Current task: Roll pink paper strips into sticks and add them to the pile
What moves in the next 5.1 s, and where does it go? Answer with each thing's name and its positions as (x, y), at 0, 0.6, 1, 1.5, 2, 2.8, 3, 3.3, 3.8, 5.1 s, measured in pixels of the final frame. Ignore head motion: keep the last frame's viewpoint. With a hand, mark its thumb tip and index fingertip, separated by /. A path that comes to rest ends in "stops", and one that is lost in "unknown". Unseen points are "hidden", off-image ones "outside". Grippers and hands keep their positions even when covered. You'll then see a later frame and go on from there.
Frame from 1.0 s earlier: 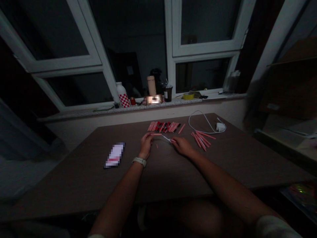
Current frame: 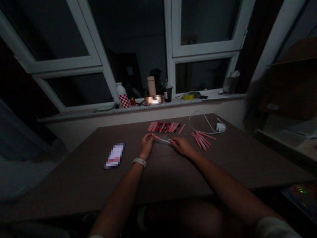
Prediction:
pink pen barrel: (157, 138) (161, 139) (162, 140) (164, 143) (165, 141) (153, 134) (159, 136) (166, 141) (166, 141) (170, 145)
white pen refill: (165, 140) (167, 141) (168, 141) (169, 139) (169, 136) (149, 130) (155, 132) (162, 134) (162, 135) (163, 142)
short pink pen section: hidden hidden hidden hidden hidden (179, 135) (175, 138) hidden hidden (175, 143)
left hand: (155, 135)/(154, 135) (160, 137)/(158, 138) (162, 139)/(160, 140) (168, 144)/(167, 142) (167, 143)/(167, 141) (156, 136)/(156, 135) (162, 138)/(161, 137) (167, 141)/(167, 141) (168, 142)/(168, 141) (160, 142)/(157, 144)
right hand: (171, 143)/(171, 144) (169, 143)/(169, 143) (170, 142)/(170, 142) (172, 137)/(175, 139) (171, 137)/(171, 135) (176, 133)/(176, 139) (170, 140)/(171, 140) (167, 145)/(166, 142) (167, 144)/(167, 145) (173, 146)/(174, 145)

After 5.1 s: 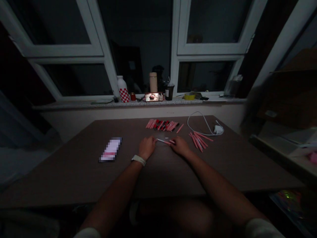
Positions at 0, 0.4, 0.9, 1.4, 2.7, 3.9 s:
short pink pen section: (172, 141) (172, 141) (171, 136) (174, 134) (169, 136) (166, 137)
left hand: (157, 140)/(154, 141) (154, 139)/(152, 140) (156, 139)/(155, 139) (160, 139)/(160, 139) (161, 137)/(162, 136) (161, 137)/(162, 135)
right hand: (170, 144)/(171, 144) (169, 143)/(172, 144) (168, 139)/(168, 138) (171, 134)/(171, 135) (165, 137)/(164, 136) (163, 138)/(168, 141)

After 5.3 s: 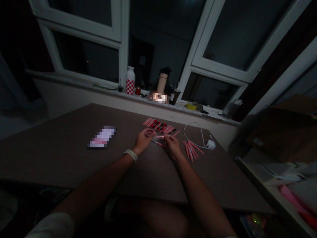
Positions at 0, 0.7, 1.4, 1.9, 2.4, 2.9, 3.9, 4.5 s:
pink pen barrel: (161, 145) (161, 145) (161, 145) (161, 145) (161, 145) (160, 145) (161, 142) (151, 130)
short pink pen section: (160, 137) (160, 135) (159, 135) (160, 135) (168, 134) (166, 136) (172, 135) (155, 140)
left hand: (155, 133)/(154, 132) (154, 132)/(153, 132) (155, 132)/(157, 132) (156, 133)/(158, 130) (157, 145)/(160, 141) (158, 144)/(158, 143) (157, 142)/(157, 142) (153, 131)/(152, 132)
right hand: (165, 135)/(164, 138) (163, 137)/(163, 136) (162, 138)/(163, 138) (160, 139)/(161, 137) (166, 137)/(168, 135) (163, 140)/(166, 140) (169, 137)/(171, 138) (154, 144)/(154, 145)

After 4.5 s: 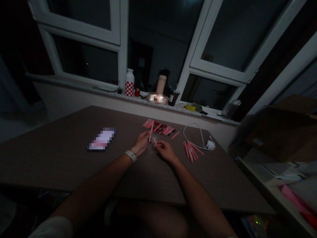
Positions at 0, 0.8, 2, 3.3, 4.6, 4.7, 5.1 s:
left hand: (152, 132)/(152, 134) (152, 133)/(152, 134) (156, 134)/(155, 134) (157, 136)/(157, 137) stops
right hand: (154, 146)/(154, 146) (152, 147)/(152, 147) (156, 143)/(155, 142) (158, 140)/(159, 142) stops

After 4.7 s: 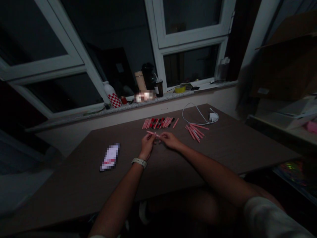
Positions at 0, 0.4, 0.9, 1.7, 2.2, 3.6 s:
pink pen barrel: (151, 133) (150, 133) (149, 134) (149, 134) (150, 134) (160, 137)
short pink pen section: (159, 136) (159, 136) (159, 136) (157, 137) (159, 136) (168, 127)
left hand: (156, 134)/(156, 135) (155, 134)/(156, 134) (154, 133)/(154, 134) (153, 133)/(154, 134) (154, 134)/(156, 134) (163, 141)/(163, 141)
right hand: (157, 137)/(159, 140) (157, 137)/(159, 138) (158, 138)/(160, 138) (159, 136)/(160, 142) (161, 136)/(163, 140) (165, 129)/(170, 122)

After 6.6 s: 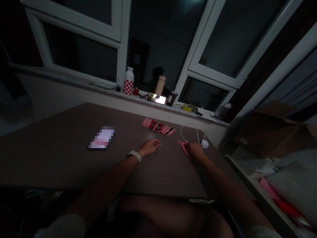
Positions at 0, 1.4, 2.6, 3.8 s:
pink pen: (187, 145) (165, 145) (166, 141) (166, 140)
left hand: (161, 145)/(161, 146) (164, 146)/(163, 147) (161, 139)/(157, 144) (160, 141)/(158, 142)
right hand: (186, 146)/(187, 148) (167, 140)/(166, 140) (171, 137)/(171, 139) (170, 138)/(171, 138)

